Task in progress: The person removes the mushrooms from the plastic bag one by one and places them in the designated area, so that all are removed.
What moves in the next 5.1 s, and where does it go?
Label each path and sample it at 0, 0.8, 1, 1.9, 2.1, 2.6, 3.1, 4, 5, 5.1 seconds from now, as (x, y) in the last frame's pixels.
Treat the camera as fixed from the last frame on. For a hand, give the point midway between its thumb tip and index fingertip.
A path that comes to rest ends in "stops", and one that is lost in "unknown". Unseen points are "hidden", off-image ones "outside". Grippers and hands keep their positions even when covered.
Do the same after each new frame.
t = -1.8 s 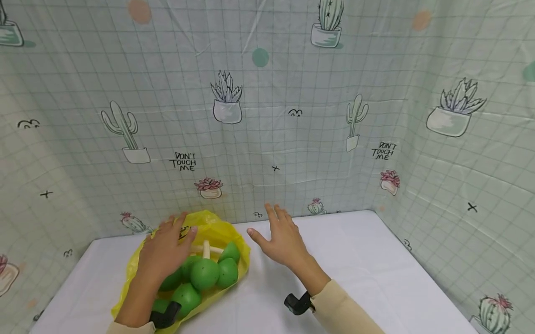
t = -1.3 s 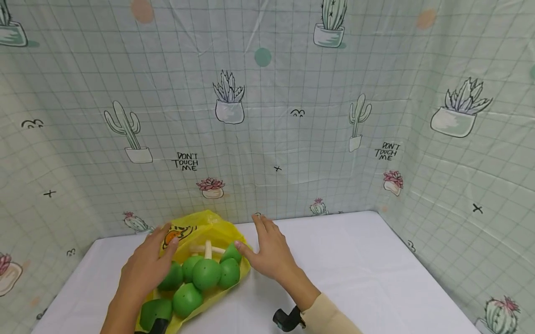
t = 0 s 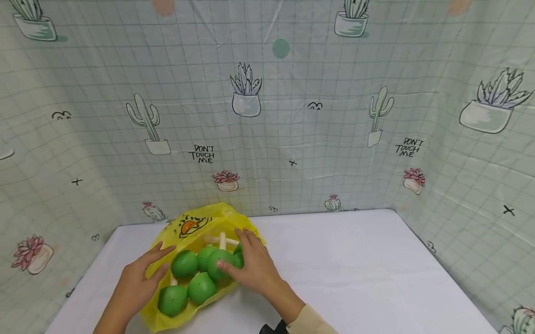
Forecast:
green-capped toy mushroom: (220, 263) (220, 263) (220, 263) (222, 262) (221, 262) (222, 262) (221, 261) (222, 253) (246, 225) (252, 223)
left hand: (177, 254) (178, 258) (177, 262) (169, 259) stops
right hand: (231, 242) (223, 253) (224, 255) (224, 258) (223, 259) (223, 259) (223, 259) (226, 251) (253, 225) (258, 222)

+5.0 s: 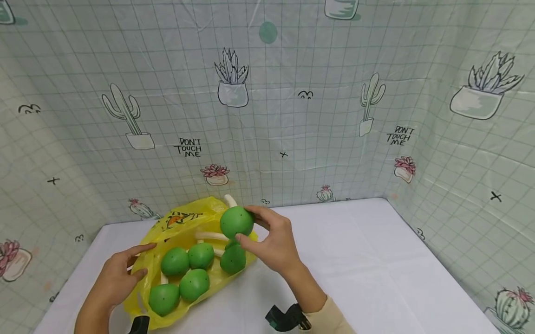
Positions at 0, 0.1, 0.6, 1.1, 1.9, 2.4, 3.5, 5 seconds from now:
green-capped toy mushroom: (237, 222) (242, 219) (257, 217) (265, 224) (269, 232) (269, 239) (270, 239) (266, 237)
right hand: (243, 221) (249, 218) (263, 215) (270, 220) (275, 229) (275, 236) (278, 232) (253, 229)

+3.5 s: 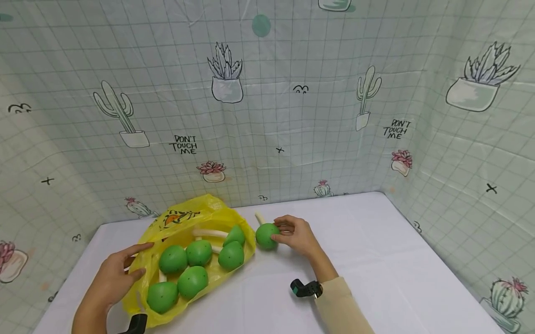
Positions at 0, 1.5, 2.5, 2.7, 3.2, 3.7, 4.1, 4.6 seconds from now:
green-capped toy mushroom: (267, 236) (253, 235) stops
right hand: (276, 228) (250, 225) (236, 242) (235, 243) (235, 246) (235, 248) stops

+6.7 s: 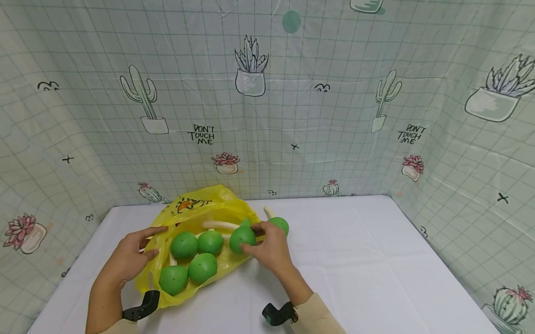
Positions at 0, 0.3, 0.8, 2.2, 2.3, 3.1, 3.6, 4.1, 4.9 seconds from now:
green-capped toy mushroom: (242, 239) (245, 236) (250, 230) (284, 207) (287, 206) (298, 210) (300, 214) (300, 219) (300, 223)
right hand: (249, 235) (252, 232) (257, 225) (291, 205) (294, 204) (305, 208) (307, 213) (308, 216) (308, 221)

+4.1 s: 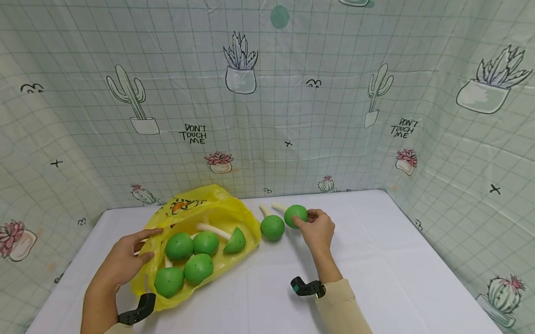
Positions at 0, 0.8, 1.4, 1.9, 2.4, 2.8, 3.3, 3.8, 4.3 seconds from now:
right hand: (303, 213) (303, 218) (304, 220) (305, 219) (306, 217) (308, 215) (309, 212) (302, 210) (291, 210)

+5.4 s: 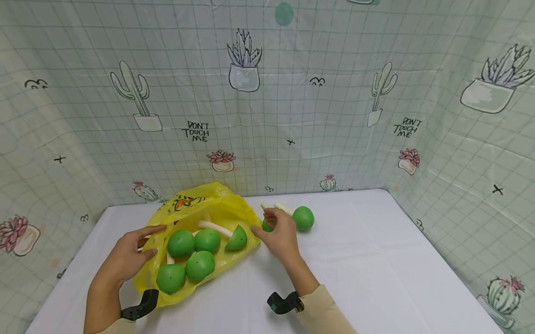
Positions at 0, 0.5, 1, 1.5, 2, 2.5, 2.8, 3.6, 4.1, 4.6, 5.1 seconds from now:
toy mushroom with conical green cap: (237, 239) (237, 239) (237, 239) (237, 238) (236, 237) (236, 237) (237, 238) (236, 237) (237, 234) (245, 227) (265, 217)
right hand: (260, 218) (247, 226) (242, 231) (240, 234) (239, 234) (239, 235) (239, 235) (238, 234) (240, 231) (249, 223) (268, 214)

